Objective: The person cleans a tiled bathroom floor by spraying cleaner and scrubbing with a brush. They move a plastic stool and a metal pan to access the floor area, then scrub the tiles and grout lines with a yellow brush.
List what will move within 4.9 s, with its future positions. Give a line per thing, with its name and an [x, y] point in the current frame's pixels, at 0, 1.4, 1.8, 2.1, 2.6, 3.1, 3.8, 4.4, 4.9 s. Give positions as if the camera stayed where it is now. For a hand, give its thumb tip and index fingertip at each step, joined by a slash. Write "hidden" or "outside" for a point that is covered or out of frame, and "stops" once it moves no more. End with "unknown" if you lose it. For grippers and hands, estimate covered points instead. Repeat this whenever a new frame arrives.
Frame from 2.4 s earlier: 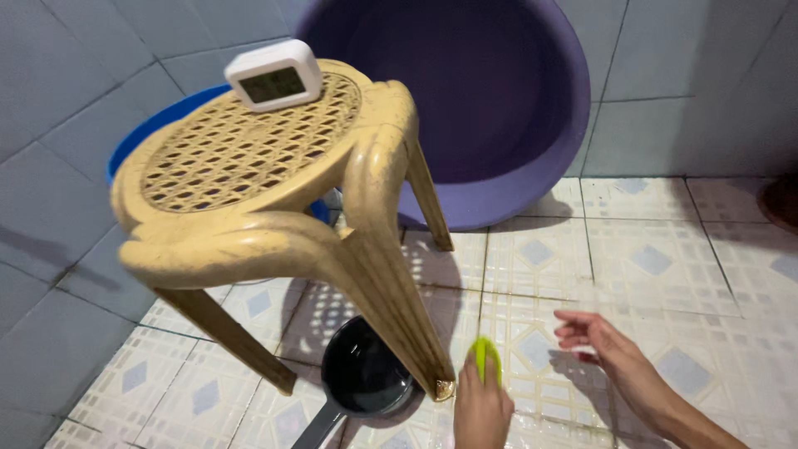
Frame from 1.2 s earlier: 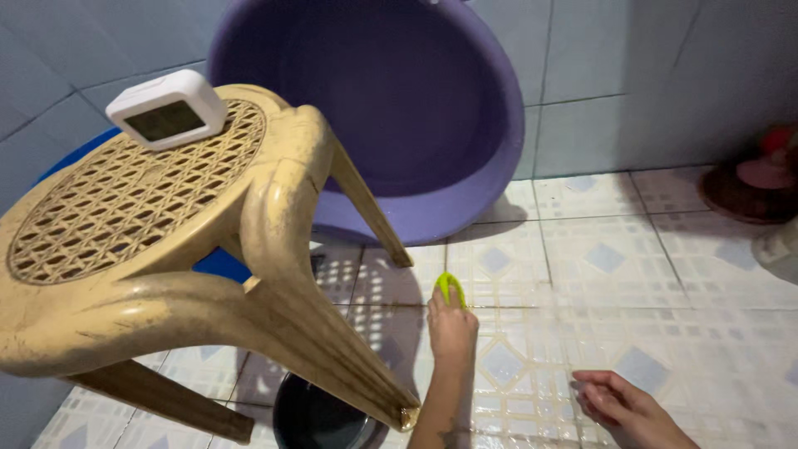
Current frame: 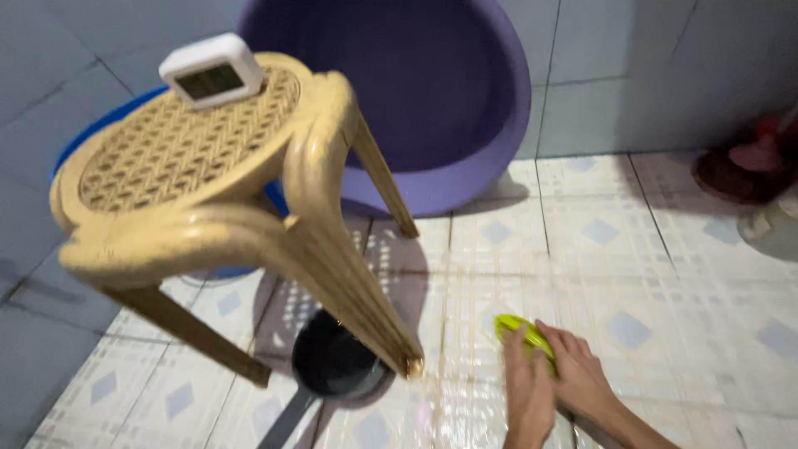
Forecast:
yellow-green scrub brush: [526, 339] [466, 384] [573, 394] [477, 381] [584, 292] [499, 260] [483, 268] [544, 411] outside
dark gray water dipper with long handle: [339, 357] [339, 357] [339, 357] [339, 357] [339, 357] [339, 357] [336, 355] [328, 426] [336, 436]
left hand: [534, 352]/[521, 329] outside outside/[410, 442] outside/[428, 435] [432, 430]/[406, 400] [425, 430]/[409, 408] [378, 389]/[370, 373] outside/[354, 419] outside
right hand: [536, 370]/[538, 319] [487, 412]/[453, 369] [589, 429]/[559, 374] [497, 416]/[464, 370] [600, 320]/[588, 277] [512, 284]/[504, 251] [492, 293]/[486, 258] [551, 439]/[540, 385] outside/[573, 440]

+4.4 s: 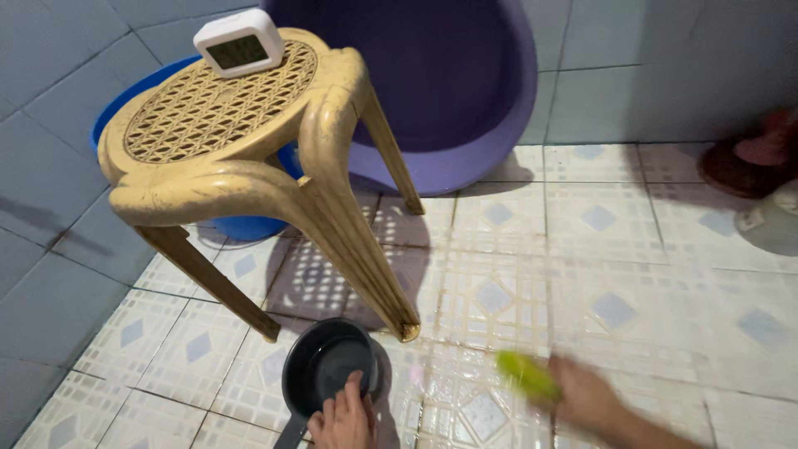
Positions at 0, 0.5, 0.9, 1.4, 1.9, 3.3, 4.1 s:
yellow-green scrub brush: [529, 375] [552, 443] outside outside outside outside outside
left hand: [367, 398]/[354, 367] outside outside outside/[575, 440] outside outside outside
right hand: [533, 402]/[528, 354] outside/[551, 402] outside/[574, 402] outside outside outside outside/[602, 441]

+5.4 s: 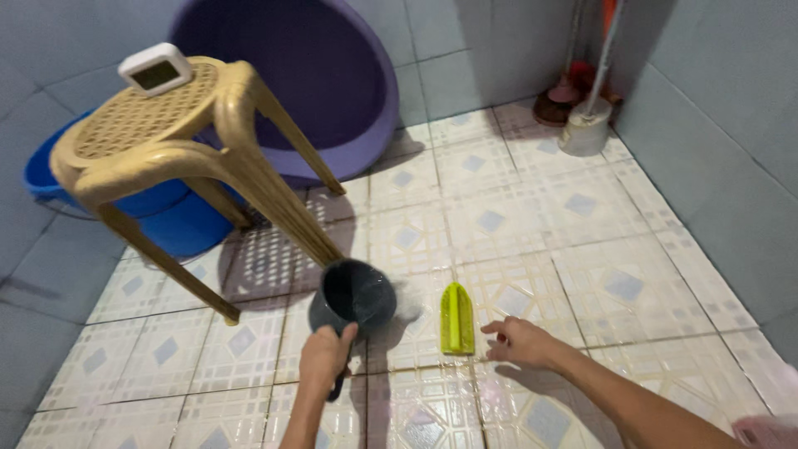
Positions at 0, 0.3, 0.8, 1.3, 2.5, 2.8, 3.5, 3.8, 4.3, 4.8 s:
yellow-green scrub brush: [456, 319] [456, 319] [456, 319] [456, 301] [459, 319] [443, 263] [468, 292] [438, 275] [363, 290] [374, 350]
dark gray water dipper with long handle: [353, 299] [339, 315] [277, 337] stops
left hand: [354, 324]/[340, 351] [325, 343]/[329, 375] [338, 366]/[313, 326] [468, 326]/[468, 300] [475, 339]/[470, 310] [457, 281]/[453, 259] [481, 315]/[479, 291] [454, 297]/[449, 271] [376, 303]/[372, 285] [388, 367]/[386, 343]
right hand: [489, 355]/[486, 330] [497, 362]/[493, 338] [521, 361]/[521, 341] [513, 333]/[511, 319] [507, 305]/[507, 293] [495, 310]/[494, 297] [497, 313]/[494, 299] [492, 317]/[491, 304] [466, 325]/[464, 312] [452, 331]/[449, 318]

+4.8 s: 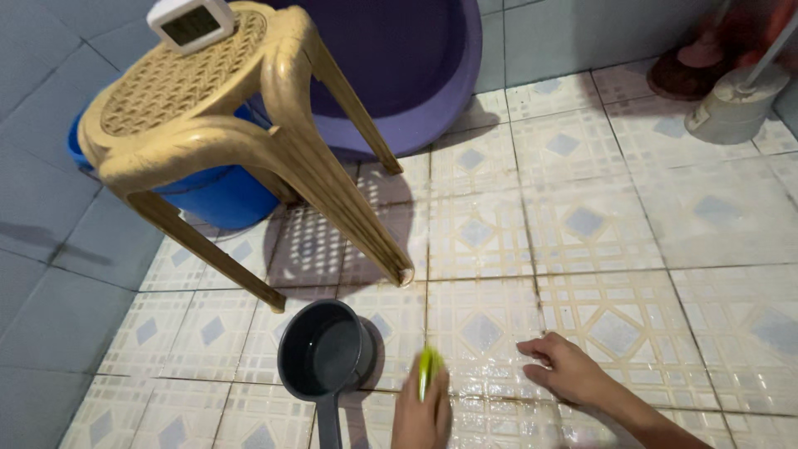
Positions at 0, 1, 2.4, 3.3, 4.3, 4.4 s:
yellow-green scrub brush: [428, 373] [423, 314] [409, 374] [473, 363] [438, 386] [430, 386]
left hand: [444, 399]/[443, 370] [433, 334]/[433, 310] [424, 392]/[424, 362] [476, 386]/[461, 353] [396, 418]/[386, 382] [389, 418]/[381, 381]
right hand: [525, 368]/[521, 348] [512, 370]/[506, 346] [536, 376]/[531, 353] [490, 404]/[496, 345] [451, 420]/[422, 376] [440, 422]/[411, 375]

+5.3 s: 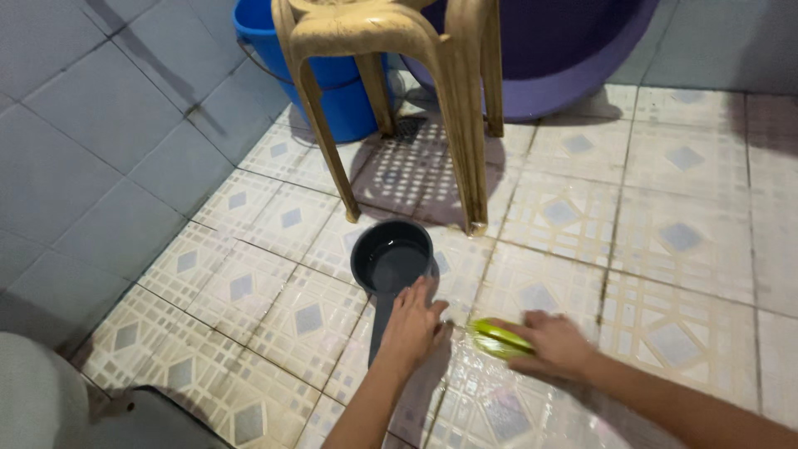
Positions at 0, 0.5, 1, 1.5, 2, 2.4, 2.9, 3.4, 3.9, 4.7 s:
yellow-green scrub brush: [501, 339] [523, 349] [588, 375] [474, 320] [566, 358] [517, 252] [511, 269] [510, 293] [518, 337] [596, 259]
left hand: [444, 326]/[443, 302] [458, 322]/[458, 299] [452, 319]/[451, 296] [456, 322]/[456, 297] [461, 309]/[460, 287] [455, 316]/[452, 297] [463, 326]/[465, 305] [462, 329]/[465, 309] [467, 332]/[471, 310] [463, 341]/[466, 318]
right hand: [509, 368]/[493, 319] [534, 377]/[514, 327] [595, 410]/[574, 350] [477, 345]/[463, 301] [573, 391]/[551, 335] [513, 271]/[534, 263] [510, 295]/[536, 276] [511, 319]/[521, 283] [519, 364]/[511, 316] [598, 285]/[598, 247]

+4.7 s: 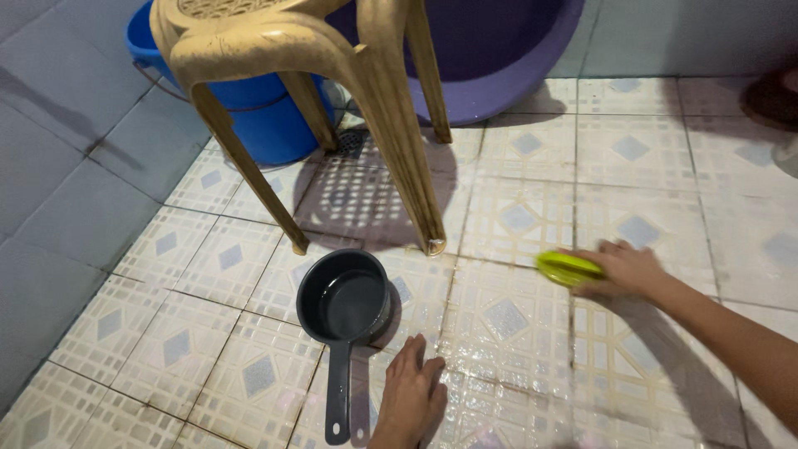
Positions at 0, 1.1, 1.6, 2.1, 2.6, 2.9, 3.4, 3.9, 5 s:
yellow-green scrub brush: [570, 269] [476, 249] [566, 269] [553, 266] [546, 346] [569, 286] [565, 288] [538, 340] [500, 263]
left hand: [440, 390]/[441, 360] [455, 356]/[452, 326] [459, 361]/[457, 326] [455, 361]/[458, 332] [472, 367]/[473, 331] [461, 364]/[465, 333] [461, 361]/[461, 330] [460, 365]/[459, 334] [449, 364]/[446, 330]
right hand: [576, 299]/[570, 255] [486, 274]/[469, 238] [561, 293]/[575, 267] [548, 287]/[555, 247] [550, 375]/[533, 327] [564, 311]/[573, 268] [556, 309]/[568, 267] [544, 370]/[529, 318] [491, 279]/[500, 242]

